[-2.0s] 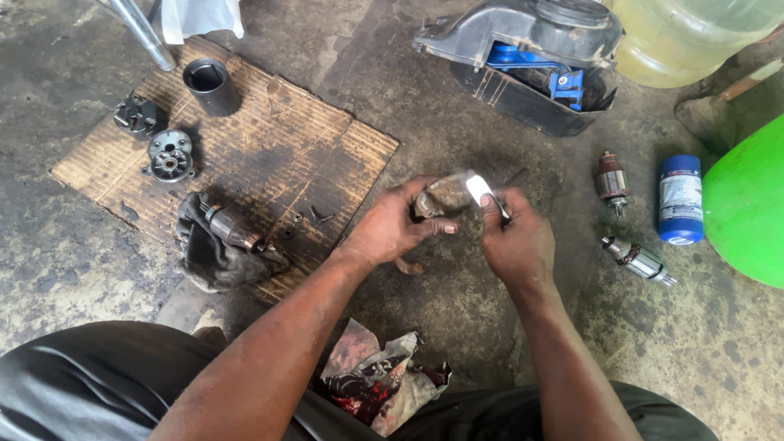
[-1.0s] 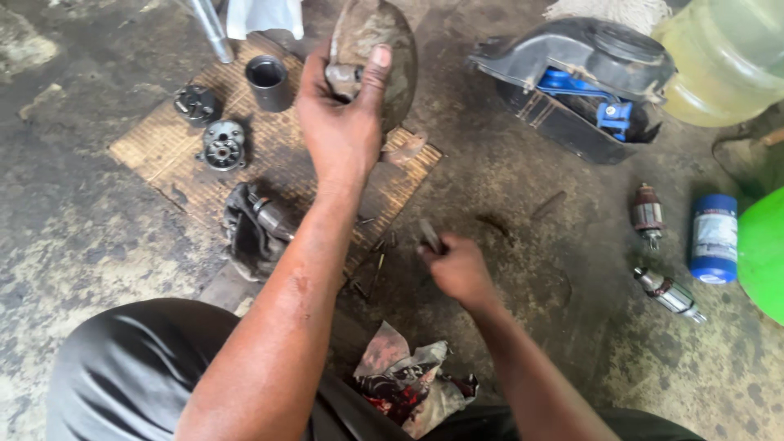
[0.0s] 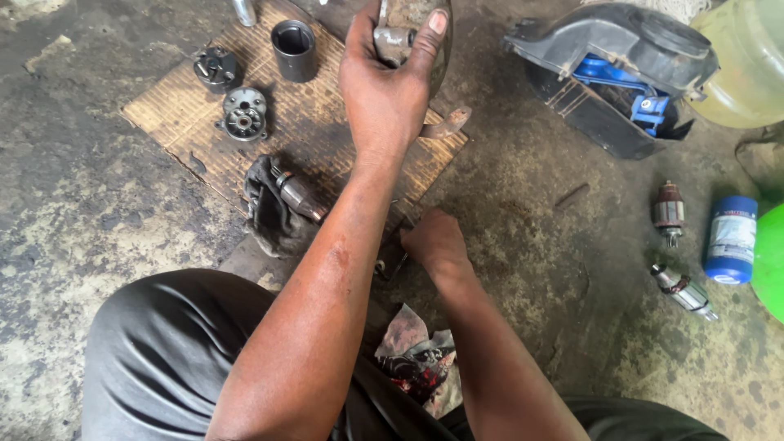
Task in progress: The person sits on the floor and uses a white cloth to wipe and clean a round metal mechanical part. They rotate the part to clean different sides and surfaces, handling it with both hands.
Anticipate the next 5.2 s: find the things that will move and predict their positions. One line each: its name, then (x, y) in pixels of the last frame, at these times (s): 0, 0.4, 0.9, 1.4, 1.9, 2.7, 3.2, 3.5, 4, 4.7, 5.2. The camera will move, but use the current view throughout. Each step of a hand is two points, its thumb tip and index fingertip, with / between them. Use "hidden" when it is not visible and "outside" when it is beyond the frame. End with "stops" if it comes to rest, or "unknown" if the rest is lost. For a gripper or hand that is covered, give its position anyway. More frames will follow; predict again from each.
round dirty metal housing: (413, 37) (429, 60) (424, 49) (419, 23) (397, 23) (503, 86) (515, 133) (505, 118) (497, 88) (499, 134) (503, 180)
flat shiny metal scraper: (405, 218) (402, 221) hidden hidden hidden hidden (446, 304) (448, 310) (420, 251) (428, 258) (538, 210)
stained cardboard sheet: (296, 135) (296, 135) (301, 133) (301, 125) (303, 129) (404, 198) (415, 192) (412, 193) (420, 185) stops
left hand: (437, 22)/(404, 1) (452, 47)/(425, 42) (450, 36)/(419, 18) (447, 26)/(408, 0) (426, 22)/(386, 1) (516, 117)/(493, 74) (528, 168)/(509, 118) (521, 149)/(500, 104) (515, 120)/(485, 71) (506, 167)/(494, 120) (509, 208)/(502, 156)
right hand: (405, 233)/(420, 223) (402, 245)/(413, 231) (369, 160)/(379, 145) (430, 145)/(464, 134) (449, 141)/(469, 138) (514, 272)/(533, 283) (438, 319)/(462, 322) (447, 327)/(467, 326) (406, 259)/(421, 240) (413, 271)/(426, 261) (543, 218)/(541, 215)

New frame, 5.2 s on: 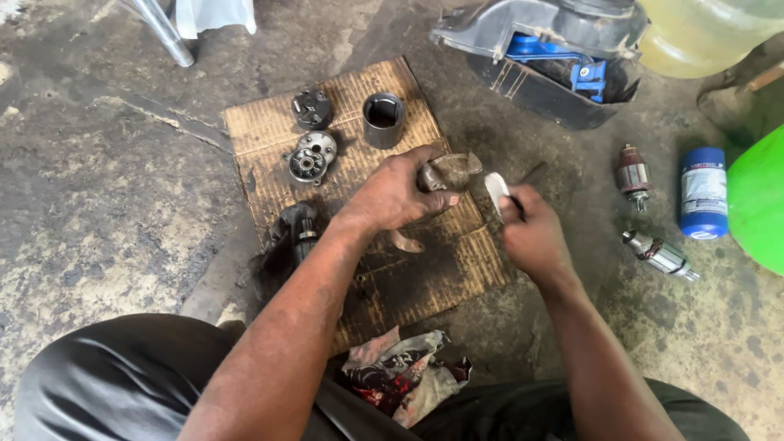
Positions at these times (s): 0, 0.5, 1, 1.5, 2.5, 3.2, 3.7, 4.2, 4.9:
round dirty metal housing: (448, 173) (475, 185) (469, 181) (468, 186) (468, 190) (466, 193) (469, 195) (462, 193) (464, 201)
flat shiny metal scraper: (500, 194) (503, 173) (491, 192) (488, 179) (491, 179) (491, 178) (492, 179) (482, 182) (496, 175)
left hand: (457, 202)/(446, 146) (482, 215)/(468, 157) (457, 207)/(454, 180) (451, 215)/(452, 174) (441, 221)/(451, 182) (447, 216)/(453, 182) (452, 216)/(457, 178) (445, 216)/(452, 182) (438, 226)/(457, 183)
right hand: (505, 202)/(505, 198) (502, 175)/(504, 178) (479, 187)/(477, 190) (484, 185)/(484, 188) (489, 178)/(495, 190) (485, 181)/(489, 189) (486, 182)/(492, 189) (480, 183)/(485, 191) (488, 182)/(493, 161)

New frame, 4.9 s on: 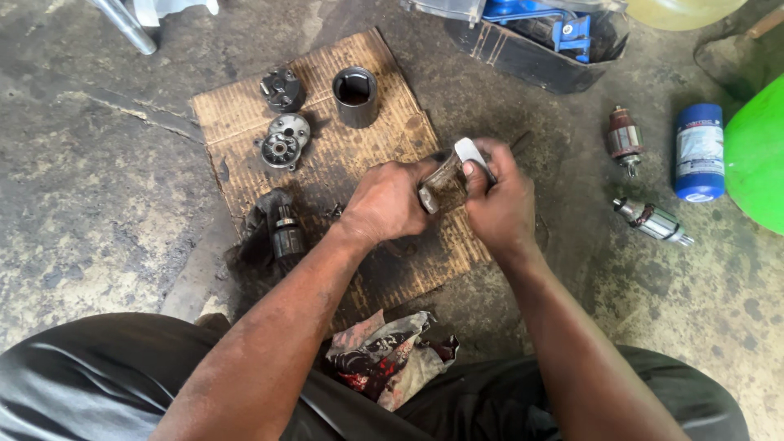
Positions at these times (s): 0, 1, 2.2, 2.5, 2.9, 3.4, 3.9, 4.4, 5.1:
round dirty metal housing: (443, 186) (431, 175) (436, 176) (435, 174) (434, 171) (437, 173) (444, 182) (433, 170) (431, 168)
flat shiny metal scraper: (472, 157) (453, 156) (446, 183) (432, 177) (456, 162) (438, 183) (469, 173) (436, 181) (439, 167)
right hand: (464, 165)/(468, 143) (454, 176)/(452, 154) (448, 180)/(454, 194) (439, 180)/(452, 189) (452, 173)/(458, 187) (439, 189)/(452, 203) (465, 184)/(473, 200) (446, 183)/(458, 189) (448, 173)/(449, 190)

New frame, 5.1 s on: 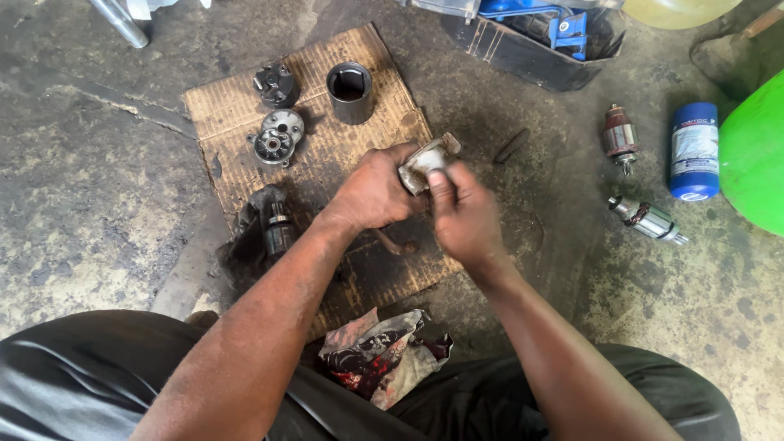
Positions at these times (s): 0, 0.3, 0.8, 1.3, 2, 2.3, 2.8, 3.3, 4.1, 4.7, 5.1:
round dirty metal housing: (426, 165) (426, 166) (426, 167) (429, 164) (428, 168) (425, 169) (417, 182) (422, 179) (412, 172) (420, 185) (420, 185)
flat shiny metal scraper: (434, 164) (434, 165) (454, 154) (430, 171) (440, 166) (459, 157) (429, 167) (455, 162) (434, 161) (480, 179) (467, 186)
left hand: (418, 205)/(422, 154) (420, 205)/(420, 157) (417, 205)/(428, 163) (420, 203)/(427, 166) (425, 207)/(427, 169) (438, 194)/(430, 156) (402, 133)/(411, 161) (405, 129)/(407, 162) (403, 114)/(403, 149) (450, 193)/(423, 176) (443, 206)/(428, 180)
right hand: (443, 170)/(444, 187) (443, 170)/(440, 187) (444, 167)/(447, 181) (443, 172)/(452, 179) (447, 173)/(448, 182) (457, 170)/(467, 163) (441, 179)/(449, 175) (448, 175)/(452, 174) (438, 178)/(439, 170) (483, 191)/(474, 167) (470, 188)/(464, 165)

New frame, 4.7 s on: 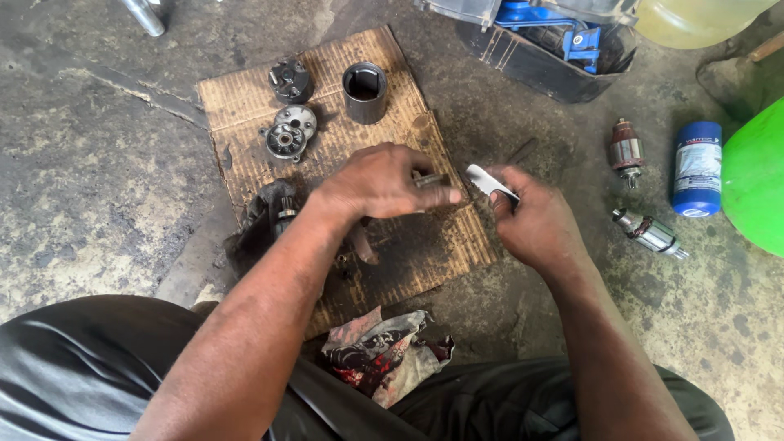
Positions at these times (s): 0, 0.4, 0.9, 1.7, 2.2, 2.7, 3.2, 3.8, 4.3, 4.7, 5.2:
round dirty metal housing: (431, 186) (431, 186) (429, 190) (420, 181) (418, 184) (418, 180) (419, 179) (414, 181) (419, 178) (414, 178) (422, 178)
flat shiny metal scraper: (490, 184) (478, 190) (466, 189) (464, 173) (453, 183) (455, 184) (469, 181) (486, 168) (461, 181) (454, 173) (469, 177)
left hand: (462, 196)/(433, 178) (455, 209)/(438, 182) (422, 221)/(426, 172) (422, 210)/(426, 174) (418, 209)/(427, 177) (422, 204)/(424, 179) (427, 198)/(431, 177) (425, 198)/(429, 177) (429, 191)/(431, 172) (422, 192)/(420, 167) (429, 194)/(431, 170)
right hand: (493, 197)/(485, 172) (480, 193)/(475, 169) (472, 197)/(468, 174) (476, 180)/(468, 162) (470, 194)/(454, 171) (465, 194)/(457, 168) (473, 190)/(471, 170) (488, 178)/(481, 161) (468, 189)/(459, 168) (472, 181)/(465, 166) (470, 186)/(466, 170)

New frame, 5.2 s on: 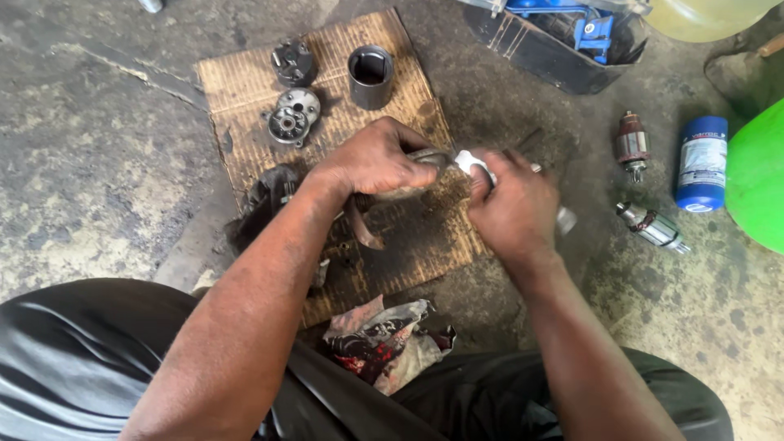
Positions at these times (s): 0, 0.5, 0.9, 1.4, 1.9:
flat shiny metal scraper: (473, 165) (464, 170) (470, 157) (462, 153) (467, 146)
right hand: (474, 175)/(470, 158) (467, 173)/(467, 154) (466, 169)/(469, 146) (466, 167)/(468, 143) (468, 159)/(474, 138)

